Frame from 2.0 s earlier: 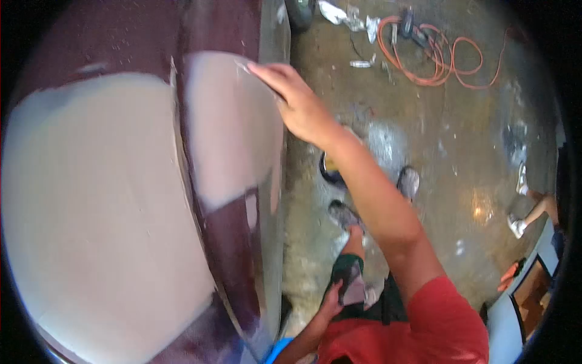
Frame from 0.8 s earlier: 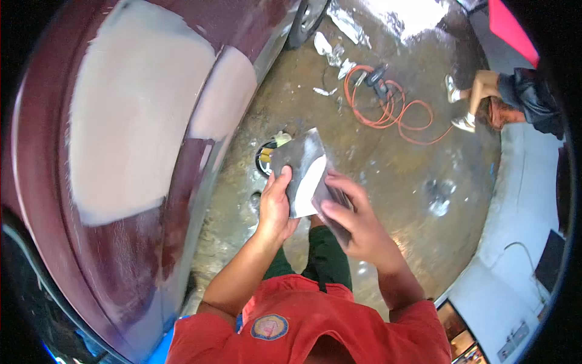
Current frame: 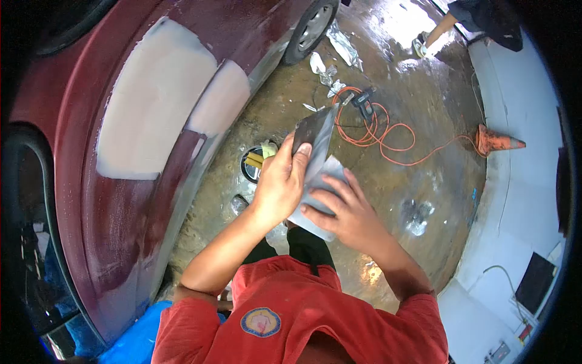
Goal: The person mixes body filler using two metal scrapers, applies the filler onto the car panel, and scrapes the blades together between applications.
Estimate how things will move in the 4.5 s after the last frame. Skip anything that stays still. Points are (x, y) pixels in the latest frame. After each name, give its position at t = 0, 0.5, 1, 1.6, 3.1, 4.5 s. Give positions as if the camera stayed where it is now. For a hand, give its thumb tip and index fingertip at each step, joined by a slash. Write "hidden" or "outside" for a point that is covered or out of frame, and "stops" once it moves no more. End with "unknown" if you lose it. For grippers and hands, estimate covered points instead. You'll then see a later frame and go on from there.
pale gray metal scraper: (318, 197) (357, 168) (323, 181) (242, 84) (237, 74) (331, 153)
metal scraper with dark grip edge: (315, 142) (309, 156) (303, 137) (221, 226) (217, 225) (287, 144)
left hand: (306, 147)/(306, 132) (295, 144)/(299, 135) (286, 157)/(287, 141) (215, 223)/(218, 221) (210, 222)/(213, 221) (279, 147)/(281, 140)
right hand: (325, 219)/(308, 208) (353, 188)/(346, 170) (332, 199)/(320, 182) (244, 96)/(242, 78) (240, 90)/(235, 69) (327, 174)/(322, 150)

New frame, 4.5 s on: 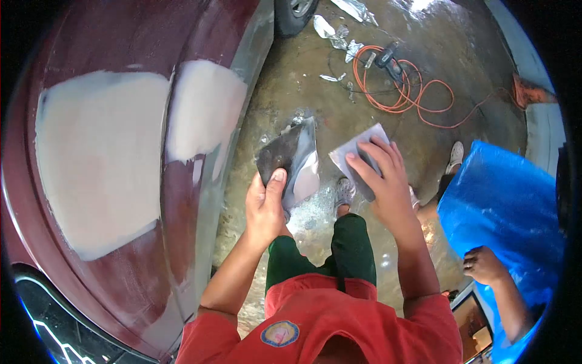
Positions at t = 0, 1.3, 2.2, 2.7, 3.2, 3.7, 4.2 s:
pale gray metal scraper: (361, 160) (196, 91) (273, 207) (285, 138) (279, 193) (281, 162) (265, 200)
metal scraper with dark grip edge: (290, 164) (227, 247) (258, 182) (267, 150) (254, 175) (238, 204) (238, 212)
left hand: (279, 174)/(281, 158) (218, 250)/(222, 244) (245, 183)/(252, 176) (261, 153)/(264, 146) (250, 180)/(248, 172) (234, 214)/(230, 204) (240, 219)/(234, 214)
right hand: (360, 191)/(346, 161) (207, 107)/(189, 84) (277, 220)/(254, 206) (300, 145)/(278, 143) (288, 197)/(275, 202) (293, 165)/(274, 166) (275, 200)/(261, 206)

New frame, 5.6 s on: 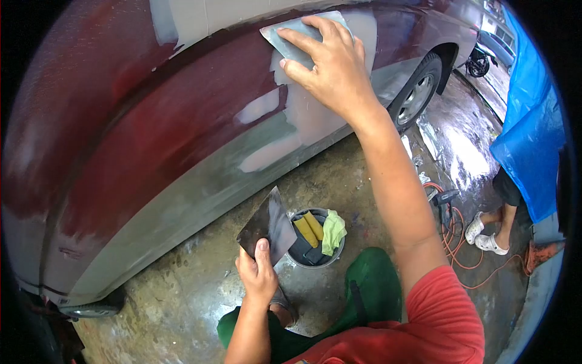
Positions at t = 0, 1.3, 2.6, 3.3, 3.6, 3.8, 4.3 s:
pale gray metal scraper: (305, 38) (299, 49) (322, 180) (352, 205) (323, 222) (328, 101) (295, 47)
metal scraper with dark grip edge: (268, 229) (269, 235) (269, 220) (294, 215) (233, 215) (242, 221) (230, 228)
left hand: (260, 240)/(259, 231) (260, 251)/(256, 234) (254, 225)/(252, 217) (286, 225)/(285, 214) (225, 228)/(220, 214) (222, 232)/(220, 217) (211, 239)/(211, 225)
right hand: (288, 63)/(282, 33) (284, 76)/(282, 42) (317, 205)/(317, 174) (351, 237)/(344, 209) (326, 255)/(313, 231) (317, 141)/(317, 98) (280, 77)/(280, 40)

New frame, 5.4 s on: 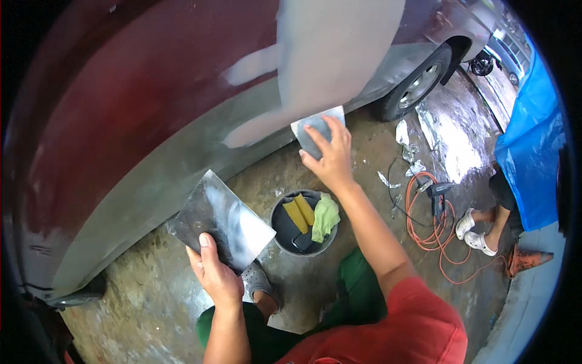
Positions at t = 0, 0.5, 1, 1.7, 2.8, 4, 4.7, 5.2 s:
pale gray metal scraper: (319, 130) outside (351, 3) (335, 146) (408, 195) (406, 12) outside (356, 94)
metal scraper with dark grip edge: (223, 223) (248, 215) (239, 217) (251, 223) (348, 213) (385, 220) (345, 224) (336, 232)
left hand: (200, 237)/(198, 219) (225, 229)/(227, 210) (218, 231)/(214, 213) (227, 233)/(227, 216) (331, 219)/(332, 203) (382, 226)/(383, 213) (338, 231)/(343, 218) (331, 243)/(333, 230)
right hand: (305, 151)/(308, 126) (350, 12)/outside (336, 32)/outside (327, 163)/(337, 138) (413, 219)/(396, 200) (418, 36)/(400, 4) (406, 18)/outside (357, 109)/(347, 91)

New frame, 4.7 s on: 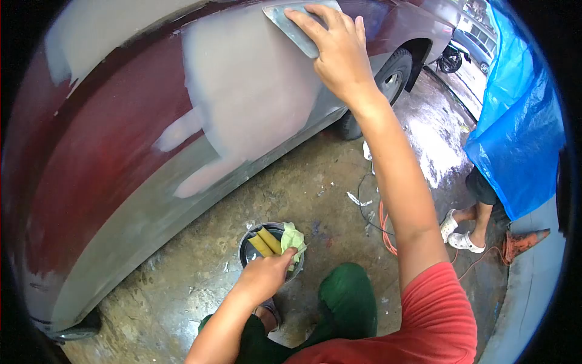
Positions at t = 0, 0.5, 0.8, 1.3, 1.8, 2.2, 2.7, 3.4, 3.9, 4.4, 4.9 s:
pale gray metal scraper: (302, 25) (297, 128) (320, 113) (316, 16) (313, 120) (344, 35) (330, 28) (322, 110) (307, 24) (304, 85) (302, 150)
metal scraper with dark grip edge: (295, 258) (285, 266) (301, 270) (299, 267) (291, 262) (301, 268) (294, 266) (298, 268) (306, 271) (298, 269) (299, 264)
left hand: (287, 265)/(292, 252) (280, 277)/(282, 264) (299, 278)/(301, 265) (295, 274)/(299, 262) (282, 276)/(282, 264) (300, 278)/(302, 265) (291, 277)/(293, 263) (295, 282)/(299, 266) (298, 284)/(305, 268) (291, 283)/(296, 267) (297, 272)/(298, 258)
right hand: (321, 42)/(295, 15) (301, 142)/(285, 127) (325, 131)/(310, 110) (340, 29)/(316, 3) (320, 135)/(304, 116) (363, 54)/(338, 27) (350, 30)/(325, 9) (332, 126)/(316, 106) (331, 30)/(305, 4) (317, 102)/(292, 84) (312, 165)/(297, 148)

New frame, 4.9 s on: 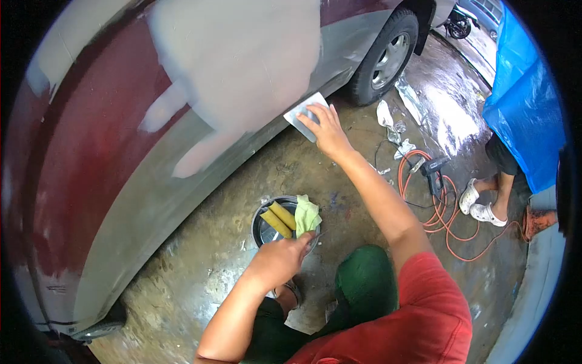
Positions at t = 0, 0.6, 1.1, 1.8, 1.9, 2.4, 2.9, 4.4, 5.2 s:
pale gray metal scraper: (306, 116) (341, 178) outside (270, 123) (242, 150) (336, 61) (297, 153) hidden hidden
metal scraper with dark grip edge: (309, 239) (289, 188) (293, 210) (269, 233) (275, 228) (279, 236) (341, 203) hidden hidden
left hand: (307, 248)/(309, 233) (272, 189)/(272, 178) (285, 220)/(278, 200) (264, 251)/(254, 228) (269, 249)/(260, 225) (278, 254)/(268, 236) (336, 219)/(331, 203) unknown
right hand: (320, 131)/(301, 114) (353, 192)/(331, 174) (356, 7)/outside (276, 137)/(277, 109) (254, 160)/(251, 134) (337, 82)/(334, 57) (309, 170)/(302, 149) unknown

